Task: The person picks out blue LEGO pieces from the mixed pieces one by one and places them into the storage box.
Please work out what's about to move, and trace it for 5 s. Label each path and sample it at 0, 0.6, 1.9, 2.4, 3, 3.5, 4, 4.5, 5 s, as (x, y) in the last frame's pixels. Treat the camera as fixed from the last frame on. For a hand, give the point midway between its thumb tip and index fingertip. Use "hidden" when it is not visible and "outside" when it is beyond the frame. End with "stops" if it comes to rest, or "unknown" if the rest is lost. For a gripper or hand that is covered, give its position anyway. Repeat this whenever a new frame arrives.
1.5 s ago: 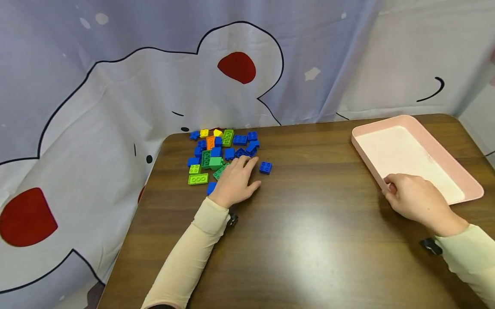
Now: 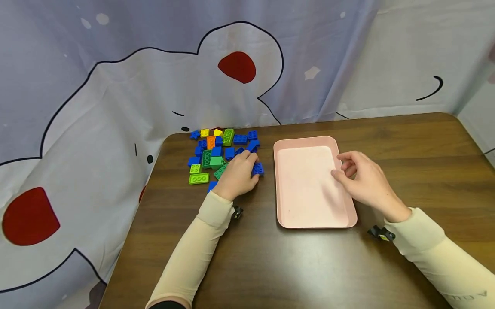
blue square brick: (258, 169) (280, 172) (294, 194) stops
small blue two-stud brick: hidden hidden hidden (239, 187) (241, 191) (256, 189) (285, 204) (295, 212) (295, 212)
left hand: (256, 168) (278, 173) (263, 179) (240, 188) (240, 190) (256, 190) (283, 203) (294, 206) (258, 194)

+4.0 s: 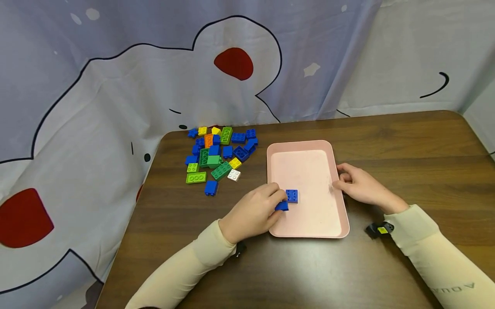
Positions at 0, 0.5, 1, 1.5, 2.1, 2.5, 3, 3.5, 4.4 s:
small blue two-stud brick: (282, 206) (293, 217) stops
tall blue two-stud brick: (211, 188) (211, 188) (211, 188) (211, 188) (214, 186) (221, 186) (256, 185) (287, 198) (301, 209)
left hand: (281, 205) (292, 207) (255, 195) (220, 184) (213, 184) (220, 183) (257, 184) (286, 195) (277, 173)

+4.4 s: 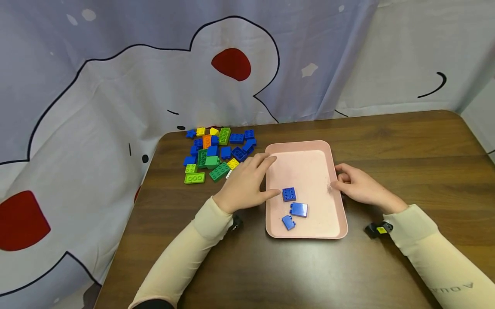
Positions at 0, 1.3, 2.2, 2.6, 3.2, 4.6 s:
blue square brick: (248, 149) (252, 152) (255, 163) (267, 183) (277, 205) (277, 205)
left hand: (275, 174) (250, 151) (256, 164) (269, 183) (278, 191) (243, 158)

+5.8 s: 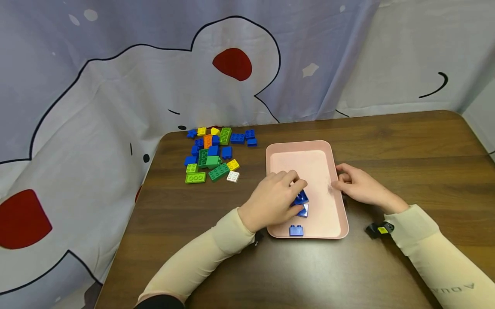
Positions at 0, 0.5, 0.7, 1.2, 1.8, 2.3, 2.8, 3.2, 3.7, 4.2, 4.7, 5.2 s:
blue rectangular brick: (301, 197) (319, 216) (327, 215) stops
small blue two-stud brick: (252, 142) (252, 142) (252, 142) (252, 142) hidden hidden (252, 161) (259, 166) (285, 194) (281, 222) stops
left hand: (299, 194) (321, 210) (318, 203) (279, 169) (259, 148) (251, 147) (251, 156) (258, 164) (285, 190) (299, 205) (275, 166) (263, 146)

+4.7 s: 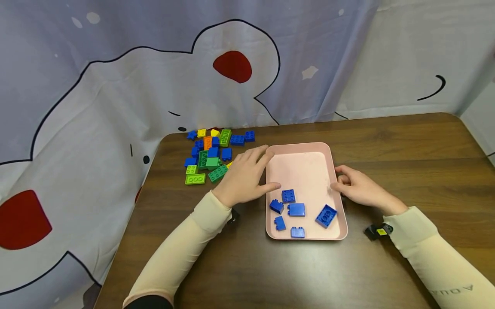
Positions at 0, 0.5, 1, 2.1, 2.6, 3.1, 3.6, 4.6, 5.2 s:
blue square brick: (250, 136) hidden hidden (261, 151) (275, 167) (283, 185) stops
blue six-stud brick: (237, 140) (237, 140) (237, 140) (237, 140) (237, 140) (237, 140) (237, 140) (241, 148) (246, 153)
left hand: (274, 167) (262, 148) (254, 138) (260, 149) (274, 165) (285, 175) (263, 153) (241, 148) (247, 152)

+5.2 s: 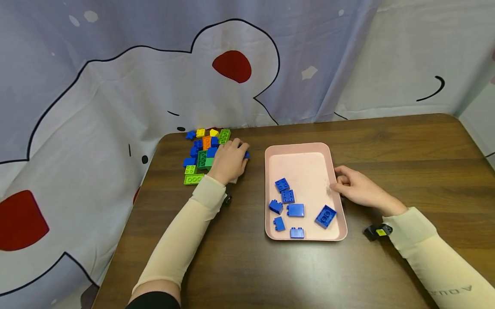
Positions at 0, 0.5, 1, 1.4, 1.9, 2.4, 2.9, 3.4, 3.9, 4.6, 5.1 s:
blue six-stud brick: (246, 154) (262, 159) (289, 175) (303, 178) (311, 190) stops
tall blue two-stud brick: (224, 154) (224, 154) (224, 154) (224, 154) (224, 154) (224, 154) (226, 153) (227, 153) (244, 163) (253, 162) (277, 175)
left hand: (246, 152) (265, 158) (290, 174) (303, 179) (304, 179) (265, 162) (240, 155) (236, 159) (244, 161) (254, 162) (278, 174)

